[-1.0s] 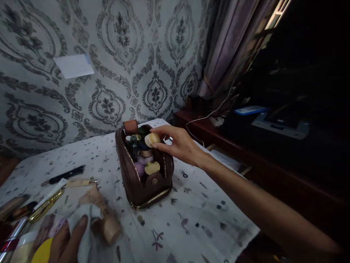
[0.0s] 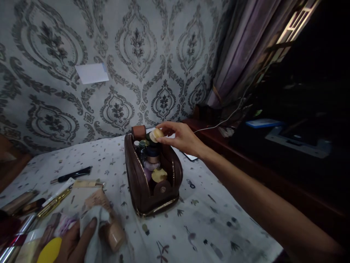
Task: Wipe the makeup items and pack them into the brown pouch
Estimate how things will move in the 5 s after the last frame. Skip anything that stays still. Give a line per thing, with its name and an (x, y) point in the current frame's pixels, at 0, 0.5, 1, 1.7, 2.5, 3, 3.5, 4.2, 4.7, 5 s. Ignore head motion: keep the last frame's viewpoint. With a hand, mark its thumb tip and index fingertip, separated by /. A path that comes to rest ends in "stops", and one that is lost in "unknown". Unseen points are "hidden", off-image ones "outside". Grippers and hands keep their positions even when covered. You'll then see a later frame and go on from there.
white wipe: (95, 229) (97, 231) (99, 233) (99, 233) (100, 234) (101, 235) (101, 235) (101, 237) (102, 237) (100, 247)
small cream-colored jar: (156, 135) (154, 163) hidden hidden hidden hidden hidden (149, 163) hidden hidden
left hand: (95, 216)/(96, 220) (99, 219)/(94, 232) (102, 221)/(102, 224) (104, 222)/(103, 225) (102, 226)/(101, 224) (103, 226)/(100, 228) (104, 227)/(104, 223) (105, 226)/(106, 220) (104, 224)/(106, 230) (104, 232)/(108, 232)
right hand: (157, 139)/(154, 130) (158, 163)/(155, 163) (151, 159)/(150, 163) (150, 161)/(149, 164) (152, 160)/(149, 163) (150, 164)/(147, 165) unknown

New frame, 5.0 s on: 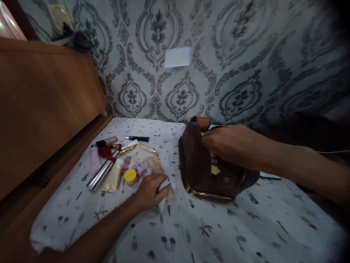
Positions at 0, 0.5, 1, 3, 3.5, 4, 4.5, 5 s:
jar with yellow lid: (130, 176) (130, 176) (133, 169) (225, 167) (225, 147) (220, 154) (221, 157) (215, 156)
left hand: (168, 186)/(169, 187) (172, 201)/(172, 190) (171, 201)/(173, 191) unknown

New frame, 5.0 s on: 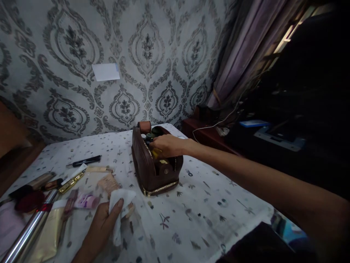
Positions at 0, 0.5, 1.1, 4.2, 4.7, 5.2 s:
white wipe: (120, 209) (122, 208) (122, 205) (123, 205) (93, 203) (92, 196)
foundation bottle with black cap: (33, 186) (33, 186) (33, 186) (29, 187) (51, 160) (109, 209)
left hand: (123, 198)/(117, 219) (124, 197)/(120, 218) (126, 197)/(120, 218) (129, 205)/(130, 204) (89, 186)/(101, 183) (86, 194)/(95, 183)
right hand: (158, 155)/(154, 150) (153, 151)/(149, 147) (155, 147)/(151, 141) (37, 186)/(27, 187) (36, 161)/(52, 156) (97, 188)/(95, 197)

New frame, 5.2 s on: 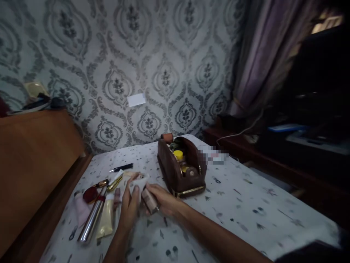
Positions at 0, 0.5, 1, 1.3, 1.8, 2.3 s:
white wipe: (138, 188) (141, 190) (138, 190) (145, 191) (152, 191) (142, 195)
foundation bottle with black cap: (150, 200) (157, 204) (158, 204) (161, 208) (161, 208) (151, 197)
left hand: (136, 185)/(137, 180) (140, 177)/(137, 178) (137, 179)/(137, 180) (147, 183)/(148, 184) (156, 191)/(153, 184) (140, 182)/(144, 185)
right hand: (142, 182)/(139, 190) (150, 186)/(145, 201) (152, 186)/(148, 202) (152, 186)/(151, 205) (152, 183)/(150, 203) (151, 200)/(147, 199)

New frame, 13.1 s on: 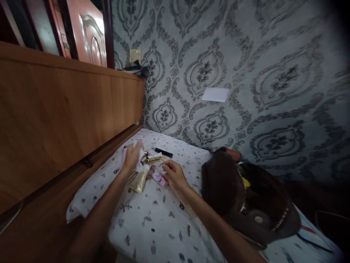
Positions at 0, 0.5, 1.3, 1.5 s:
white wipe: (138, 156) (122, 155) (183, 183) (182, 188)
round dark red compact: (136, 154) (132, 153) (178, 181) (196, 192)
left hand: (142, 139)/(141, 148) (117, 139)/(120, 146) (189, 175)/(188, 175) (191, 175)/(188, 174)
right hand: (162, 163)/(162, 167) (130, 159)/(133, 152) (183, 181)/(181, 172) (186, 192)/(187, 180)

